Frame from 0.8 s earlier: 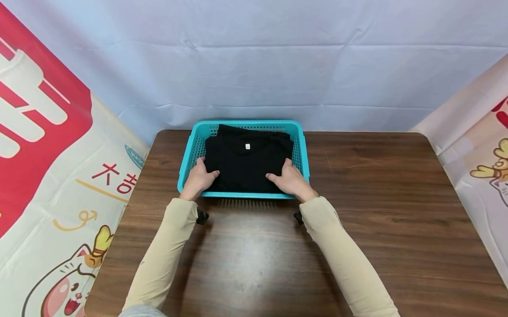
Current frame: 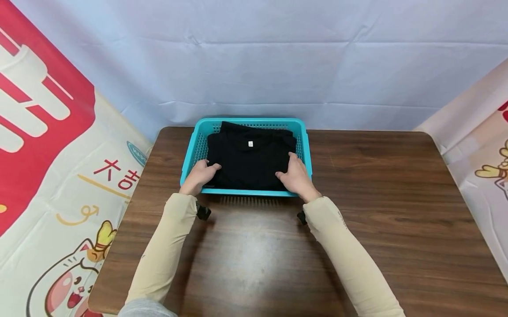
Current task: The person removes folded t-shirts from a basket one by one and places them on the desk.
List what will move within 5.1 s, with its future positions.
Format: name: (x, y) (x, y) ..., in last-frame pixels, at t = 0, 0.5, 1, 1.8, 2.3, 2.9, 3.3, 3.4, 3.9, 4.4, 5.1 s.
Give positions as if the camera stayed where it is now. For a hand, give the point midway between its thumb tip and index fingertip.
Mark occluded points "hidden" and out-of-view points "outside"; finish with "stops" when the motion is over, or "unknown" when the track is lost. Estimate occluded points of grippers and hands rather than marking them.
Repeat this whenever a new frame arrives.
left hand: (219, 162) (221, 163) (218, 161) (223, 163) (225, 162) (226, 163) (229, 162) (229, 162) (231, 158) stops

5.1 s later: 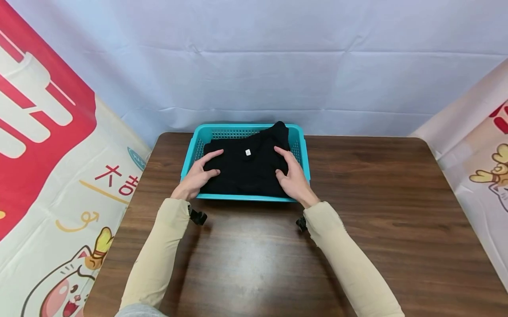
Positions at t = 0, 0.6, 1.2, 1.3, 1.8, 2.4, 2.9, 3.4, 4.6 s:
plain black folded t-shirt: (247, 166) (247, 163) (253, 161) (254, 160) (263, 159) (279, 154) (295, 153) (312, 152) (344, 153)
left hand: (227, 161) (227, 154) (232, 152) (233, 154) (239, 148) (252, 143) (265, 142) (279, 140) (313, 148)
right hand: (281, 158) (283, 157) (292, 154) (292, 153) (304, 152) (324, 147) (342, 146) (361, 145) (395, 146)

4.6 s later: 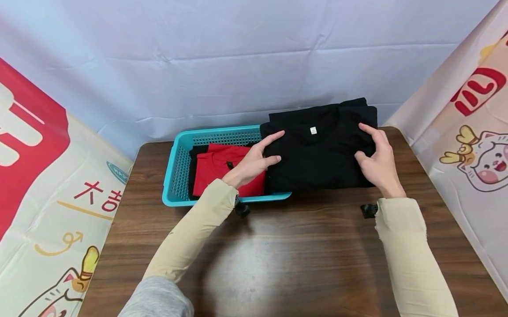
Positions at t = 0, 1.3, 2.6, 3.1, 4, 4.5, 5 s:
plain black folded t-shirt: (319, 148) (342, 154) (338, 168) (339, 169) (337, 174) stops
left hand: (289, 145) (318, 151) (320, 161) (321, 161) (316, 158) (297, 152) (256, 153)
right hand: (366, 137) (386, 143) (375, 154) (374, 155) (373, 154) (374, 152) (355, 143)

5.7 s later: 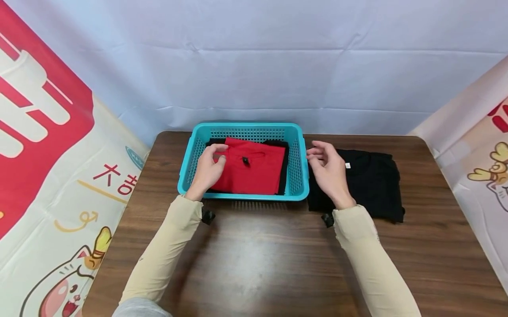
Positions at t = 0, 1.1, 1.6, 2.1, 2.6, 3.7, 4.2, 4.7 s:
left hand: (233, 152) (223, 158) (223, 161) (223, 162) (222, 159) (228, 163) stops
right hand: (316, 148) (281, 159) (281, 165) (279, 169) (277, 167) stops

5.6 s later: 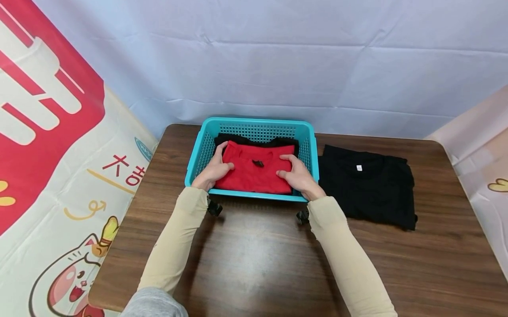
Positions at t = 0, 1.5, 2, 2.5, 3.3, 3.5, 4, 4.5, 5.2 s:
red folded t-shirt: (256, 170) (257, 165) (260, 165) (261, 166) (261, 167) (261, 168) (261, 173) (263, 180) (263, 196)
left hand: (237, 153) (236, 145) (238, 145) (246, 152) (247, 152) (246, 151) (243, 152) (242, 158) (241, 178)
right hand: (284, 163) (289, 156) (291, 156) (291, 157) (291, 158) (291, 158) (294, 162) (295, 169) (297, 181)

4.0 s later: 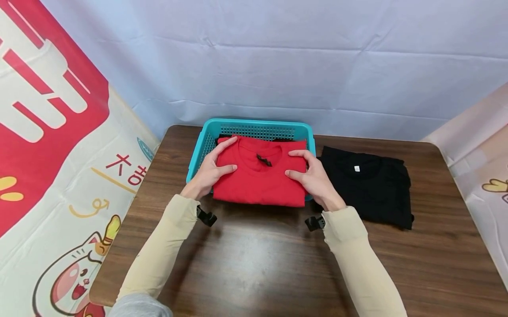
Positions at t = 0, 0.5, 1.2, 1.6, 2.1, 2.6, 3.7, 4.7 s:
red folded t-shirt: (261, 173) (263, 179) (262, 195) (263, 204) (261, 215) (259, 229) (256, 241) (252, 242)
left hand: (243, 151) (243, 158) (241, 177) (239, 189) (237, 199) (235, 213) (236, 217) (233, 218)
right hand: (293, 162) (293, 168) (296, 180) (298, 189) (296, 201) (295, 217) (288, 228) (284, 227)

